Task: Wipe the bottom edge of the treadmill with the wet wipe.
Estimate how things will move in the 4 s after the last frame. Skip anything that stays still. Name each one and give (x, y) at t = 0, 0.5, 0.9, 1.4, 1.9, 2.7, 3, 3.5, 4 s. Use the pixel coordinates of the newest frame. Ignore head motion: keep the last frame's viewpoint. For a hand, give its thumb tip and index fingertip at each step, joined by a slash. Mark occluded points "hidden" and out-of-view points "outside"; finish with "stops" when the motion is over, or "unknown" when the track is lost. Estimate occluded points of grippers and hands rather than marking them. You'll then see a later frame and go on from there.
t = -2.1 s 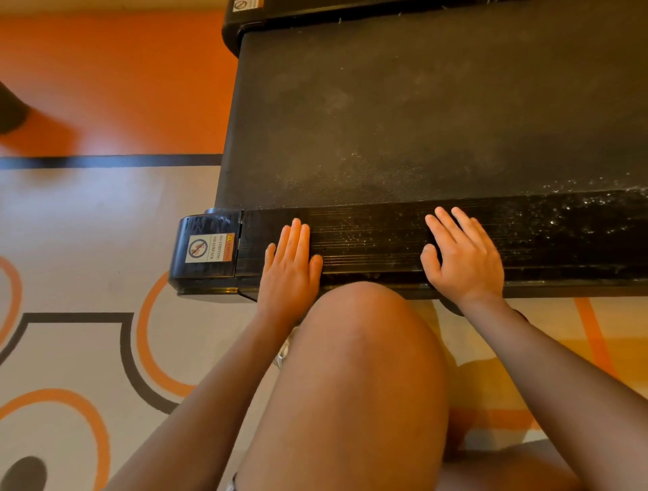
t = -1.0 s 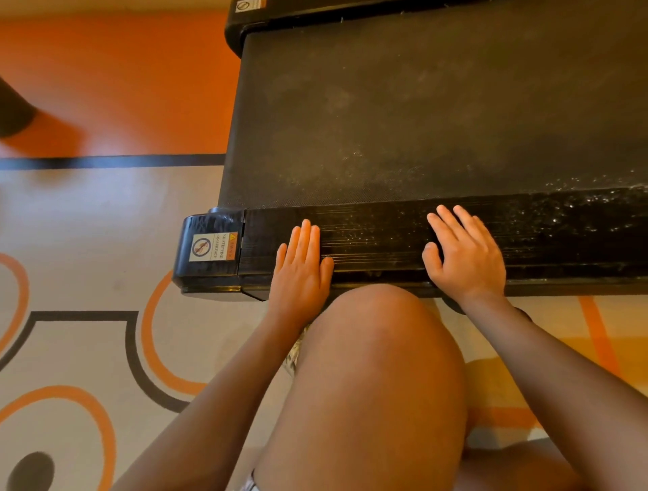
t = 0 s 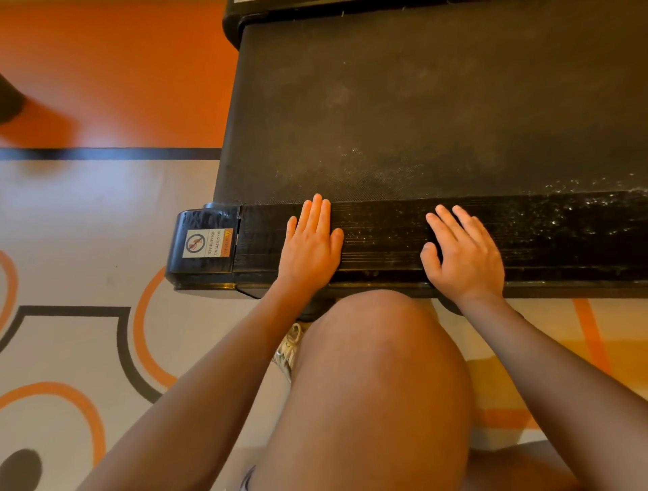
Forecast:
left hand: (338, 229)/(324, 201) (342, 224)/(326, 196) (343, 239)/(326, 209) (351, 227)/(334, 200) (346, 230)/(332, 202) (346, 233)/(337, 198) (350, 235)/(341, 197) (352, 243)/(340, 213) (349, 238)/(336, 207)

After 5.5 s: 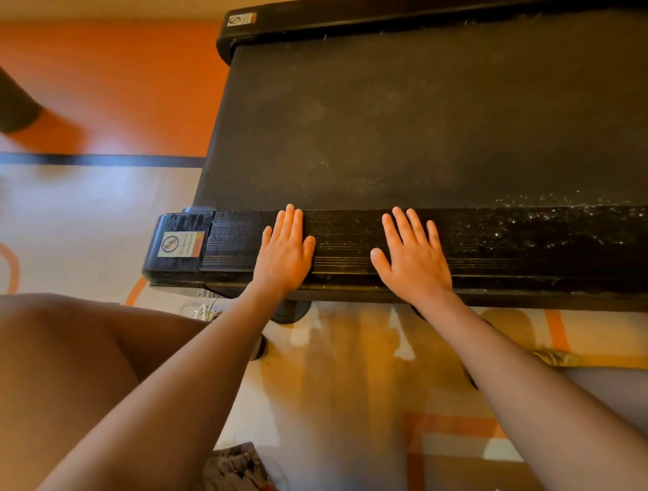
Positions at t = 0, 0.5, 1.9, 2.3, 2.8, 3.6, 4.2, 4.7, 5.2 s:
left hand: (311, 235)/(297, 209) (320, 232)/(304, 206) (316, 256)/(303, 229) (320, 251)/(309, 222) (332, 245)/(318, 216) (330, 259)/(314, 230) (338, 255)/(322, 226) (340, 257)/(325, 228) (342, 263)/(328, 234)

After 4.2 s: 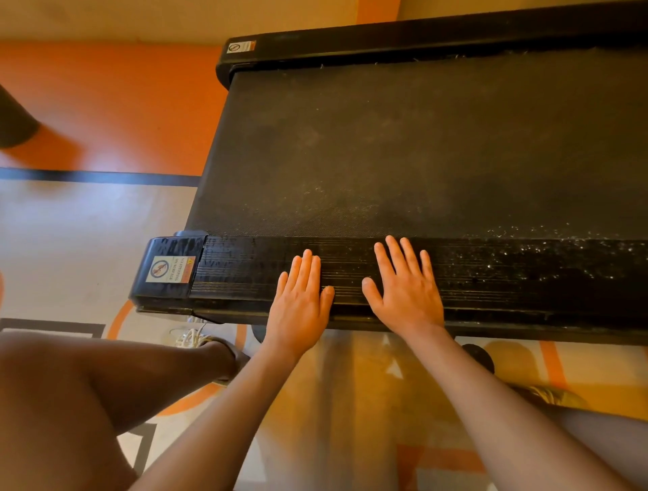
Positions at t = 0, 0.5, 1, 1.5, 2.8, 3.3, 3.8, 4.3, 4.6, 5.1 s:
left hand: (330, 285)/(314, 255) (332, 287)/(317, 257) (333, 294)/(320, 263) (338, 291)/(324, 259) (346, 251)/(334, 224) (350, 259)/(338, 232) (351, 262)/(338, 233) (353, 272)/(341, 243) (358, 269)/(343, 239) (352, 288)/(339, 256)
right hand: (366, 275)/(379, 244) (365, 274)/(379, 244) (365, 274)/(379, 246) (366, 274)/(380, 245) (366, 275)/(381, 245) (366, 275)/(380, 245) (367, 276)/(381, 245) (366, 275)/(380, 245) (367, 274)/(381, 246) (381, 271)/(388, 245)

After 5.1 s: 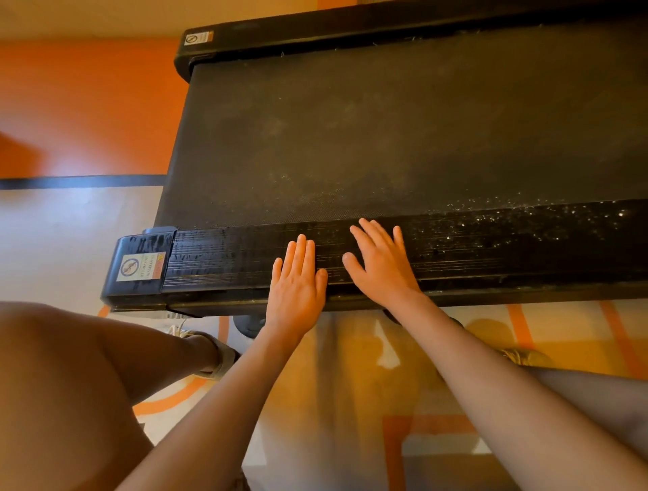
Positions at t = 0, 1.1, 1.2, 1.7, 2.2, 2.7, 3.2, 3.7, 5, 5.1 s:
left hand: (321, 268)/(307, 240) (330, 265)/(314, 239) (331, 251)/(315, 224) (329, 270)/(313, 242) (332, 280)/(316, 251) (333, 266)/(322, 240) (344, 279)/(331, 250) (346, 268)/(333, 240) (351, 236)/(332, 212) (354, 247)/(335, 222)
right hand: (347, 249)/(353, 225) (446, 242)/(447, 224) (445, 242)/(446, 223) (445, 241)/(445, 219) (446, 241)/(445, 220) stops

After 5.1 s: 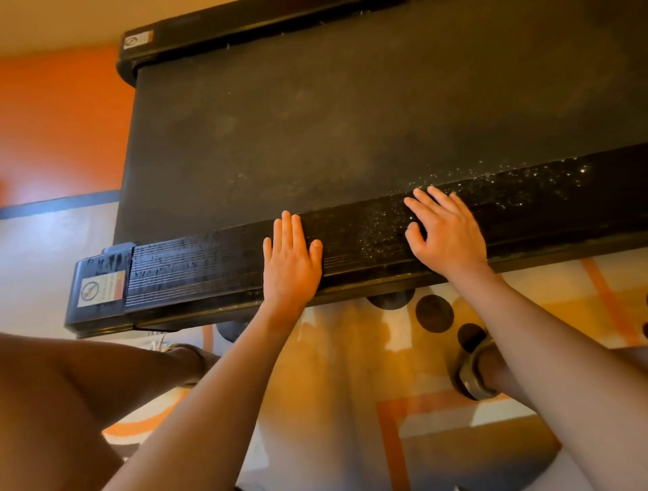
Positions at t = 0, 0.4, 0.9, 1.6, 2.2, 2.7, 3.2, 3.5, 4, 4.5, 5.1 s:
left hand: (315, 241)/(294, 217) (319, 227)/(299, 203) (312, 240)/(295, 215) (323, 253)/(304, 225) (322, 262)/(304, 233) (331, 266)/(312, 236) (335, 259)/(314, 229) (336, 231)/(314, 205) (336, 238)/(317, 211) (349, 235)/(329, 209) (354, 227)/(334, 201)

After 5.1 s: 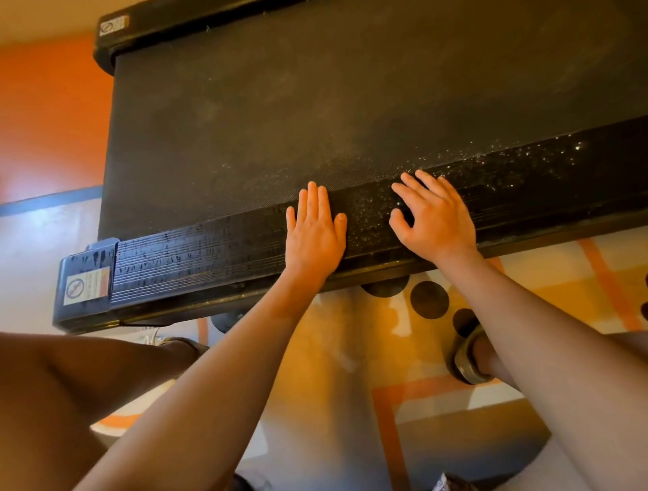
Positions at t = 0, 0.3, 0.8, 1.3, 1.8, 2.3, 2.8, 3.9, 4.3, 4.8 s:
folded white wet wipe: hidden hidden hidden hidden hidden (333, 203) (335, 224) (335, 217) (326, 220) hidden
left hand: (340, 215)/(320, 188) (340, 261)/(322, 229) (340, 256)/(324, 222) (346, 243)/(324, 215) (348, 238)/(326, 209) (351, 208)/(335, 181) (294, 228)/(280, 201) (279, 236)/(259, 207) (276, 236)/(262, 210) (277, 237)/(264, 212)
right hand: (395, 207)/(397, 184) (395, 208)/(396, 186) (395, 207)/(396, 186) (396, 207)/(397, 185) (395, 207)/(397, 185) (396, 206)/(397, 185) (395, 207)/(397, 186) (308, 238)/(317, 205) (314, 232)/(321, 206) (317, 232)/(326, 200)

